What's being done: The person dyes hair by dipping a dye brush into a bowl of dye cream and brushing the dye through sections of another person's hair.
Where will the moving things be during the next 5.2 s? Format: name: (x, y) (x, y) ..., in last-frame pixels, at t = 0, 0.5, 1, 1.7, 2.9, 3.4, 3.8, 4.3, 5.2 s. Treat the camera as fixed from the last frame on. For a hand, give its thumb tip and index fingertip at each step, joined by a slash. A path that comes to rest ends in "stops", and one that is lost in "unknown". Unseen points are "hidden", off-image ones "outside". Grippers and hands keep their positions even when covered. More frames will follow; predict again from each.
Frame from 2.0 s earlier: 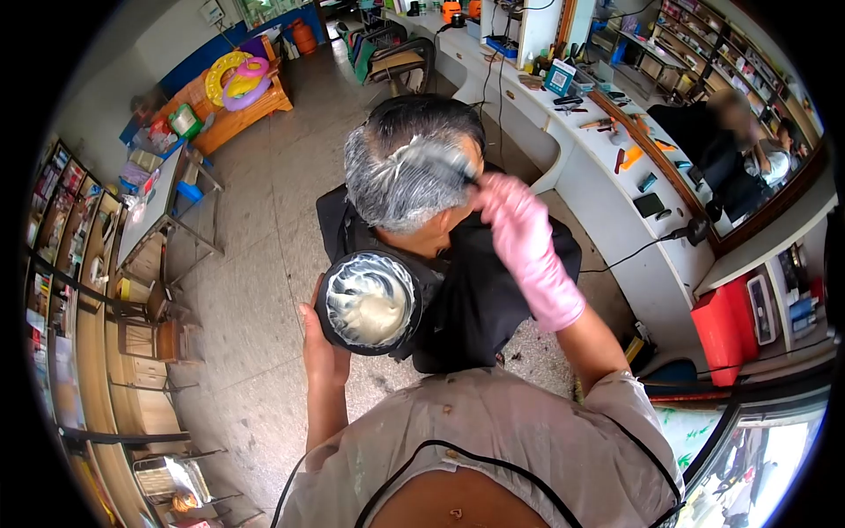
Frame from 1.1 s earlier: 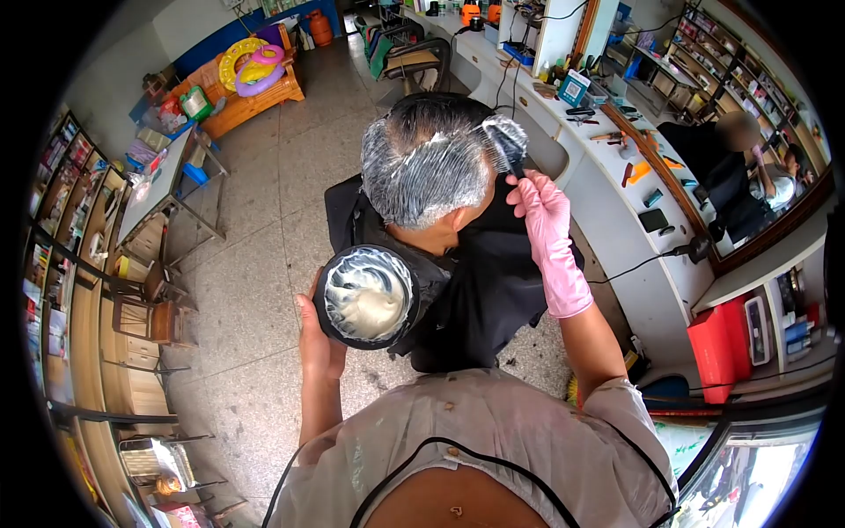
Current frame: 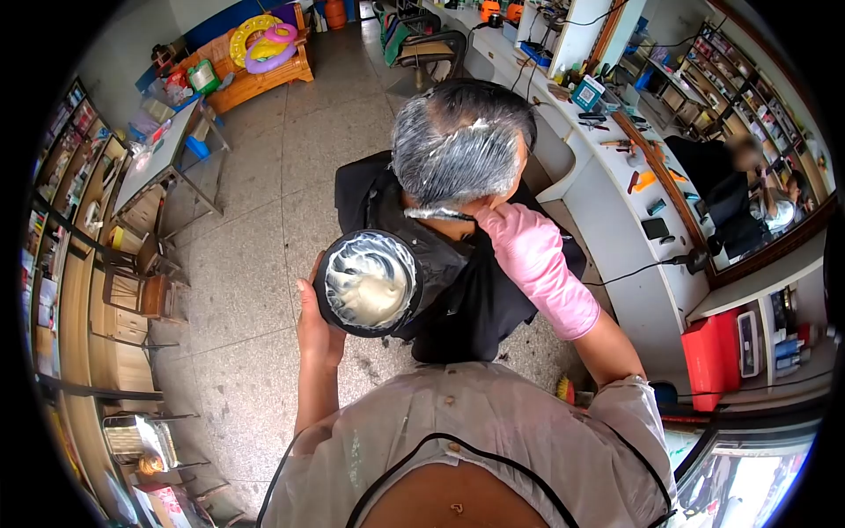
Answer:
black bowl of dye cream: (372, 287) (365, 296) (381, 289) (418, 291) (398, 305) (393, 301) (389, 298) stops
black dye brush with comb: (442, 215) (421, 199) (503, 119) (501, 140) (445, 203) (467, 117) (452, 91) (546, 100) (463, 211)
right hand: (500, 215)/(490, 206) (480, 218)/(464, 198) (538, 139)/(535, 130) (546, 162)/(523, 151) (500, 216)/(472, 183) (510, 152)/(508, 135) (504, 78)/(489, 68) (576, 104)/(570, 94) (514, 184)/(500, 174)

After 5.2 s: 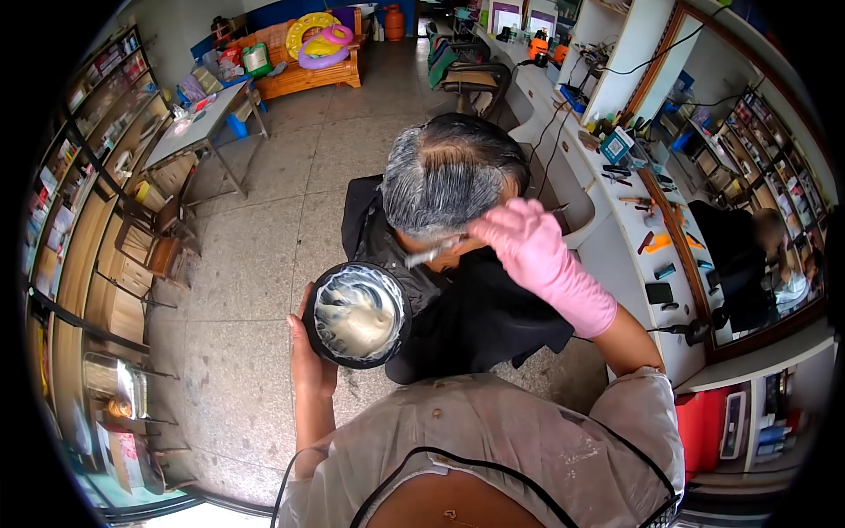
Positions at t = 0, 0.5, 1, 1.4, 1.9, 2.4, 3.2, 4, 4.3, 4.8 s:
black dye brush with comb: (438, 249) (457, 117) (510, 120) (471, 204) (487, 128) (540, 121) (536, 176) (523, 171) (427, 238) (414, 211)
right hand: (495, 231)/(480, 220) (496, 126)/(491, 114) (539, 130)/(534, 124) (519, 201)/(520, 197) (514, 146)/(515, 133) (550, 148)/(547, 142) (538, 206)/(530, 202) (525, 209)/(516, 203) (466, 256)/(454, 248) (442, 243)/(442, 231)

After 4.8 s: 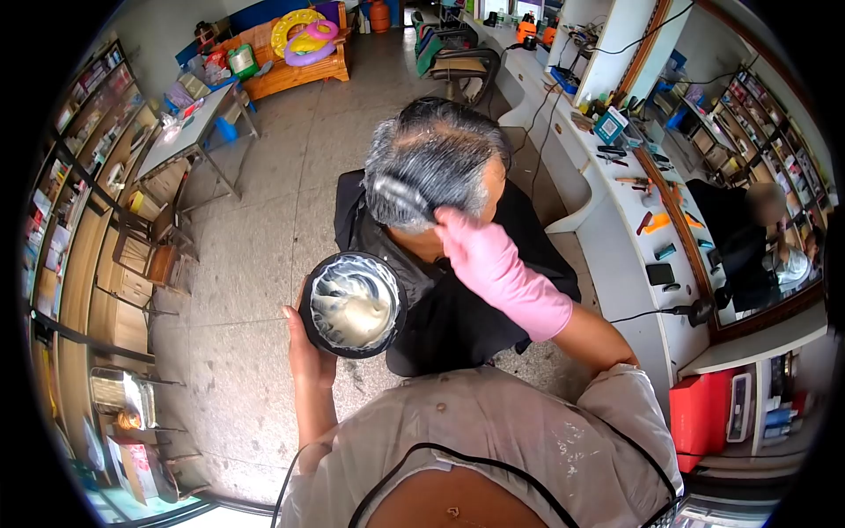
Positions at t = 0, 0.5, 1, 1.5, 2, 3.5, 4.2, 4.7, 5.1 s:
black dye brush with comb: (408, 201) (360, 298) (353, 307) (448, 145) (452, 178) (449, 190) (493, 172) (513, 188) (535, 178)
right hand: (439, 232)/(438, 219) (404, 307)/(400, 295) (387, 320)/(385, 337) (503, 151)/(488, 135) (504, 198)/(491, 172) (475, 233)/(481, 197) (501, 206)/(485, 208) (523, 221)/(527, 212) (541, 206)/(525, 215)

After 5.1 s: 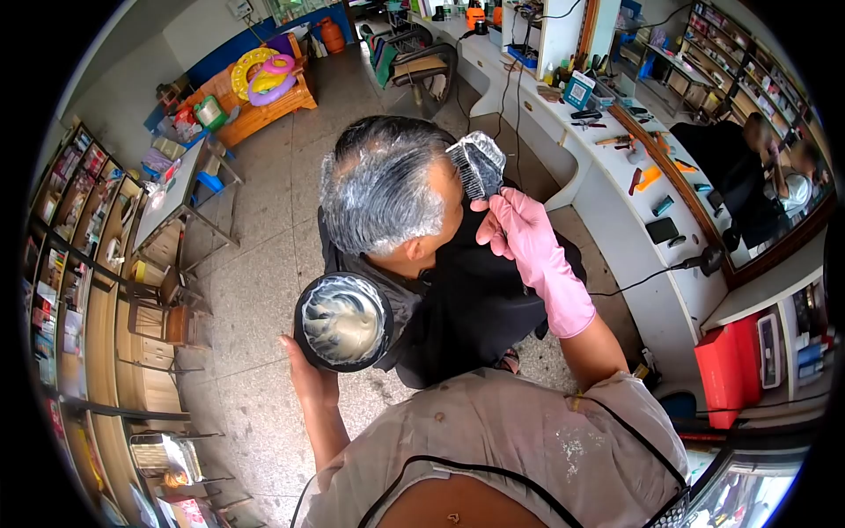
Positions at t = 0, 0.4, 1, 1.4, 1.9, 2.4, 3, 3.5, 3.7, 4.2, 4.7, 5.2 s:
black dye brush with comb: (479, 169) (423, 172) (464, 151) (411, 177) (437, 146) (414, 169) (406, 192) (401, 207) (424, 171) (452, 154) (410, 201) (371, 225)
right hand: (492, 196)/(478, 209) (444, 208)/(443, 203) (499, 176)/(497, 164) (453, 197)/(453, 192) (470, 173)/(465, 166) (451, 190)/(463, 190) (440, 223)/(444, 221) (437, 234)/(437, 222) (463, 201)/(459, 215) (469, 188)/(462, 187) (447, 221)/(440, 214) (413, 238)/(404, 225)

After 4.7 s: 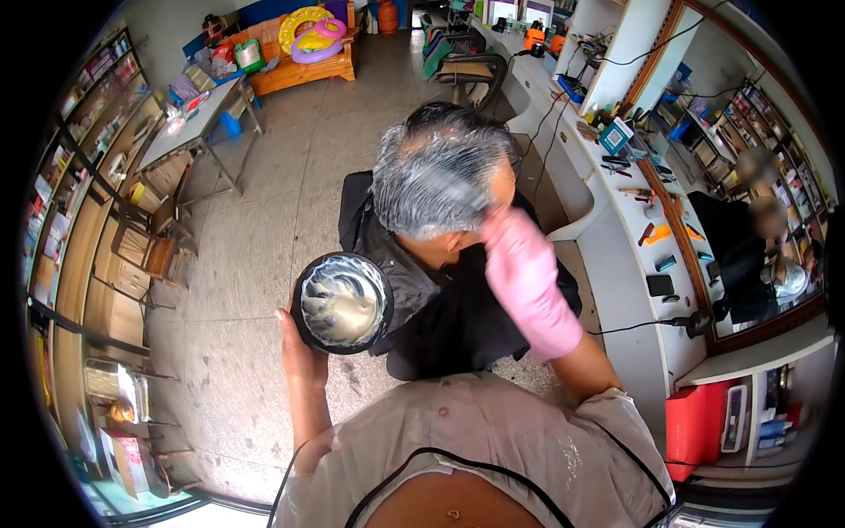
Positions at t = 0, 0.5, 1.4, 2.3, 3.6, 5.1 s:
black dye brush with comb: (462, 195) (412, 207) (467, 157) (400, 178) (522, 120) (434, 96)
right hand: (492, 225)/(488, 217) (450, 232)/(446, 218) (492, 196)/(493, 185) (439, 206)/(438, 197) (553, 123)/(540, 113) (467, 98)/(461, 89)

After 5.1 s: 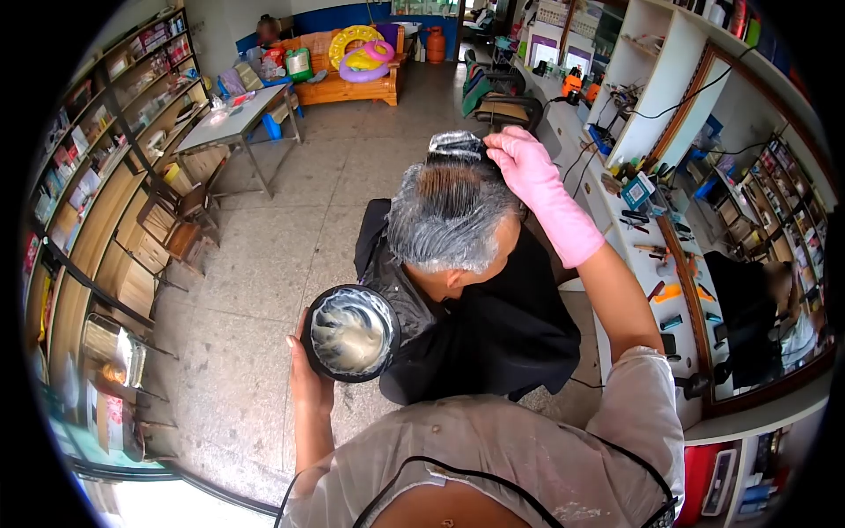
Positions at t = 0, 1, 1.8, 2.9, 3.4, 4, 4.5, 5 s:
black dye brush with comb: (461, 147) (473, 245) (518, 146) (468, 213) (517, 178) (394, 259) (358, 326) (350, 343)
right hand: (491, 152)/(486, 143) (517, 254)/(511, 238) (535, 164)/(532, 156) (491, 247)/(488, 239) (532, 211)/(531, 199) (431, 281)/(429, 254) (393, 331)/(389, 320) (381, 348)/(385, 339)

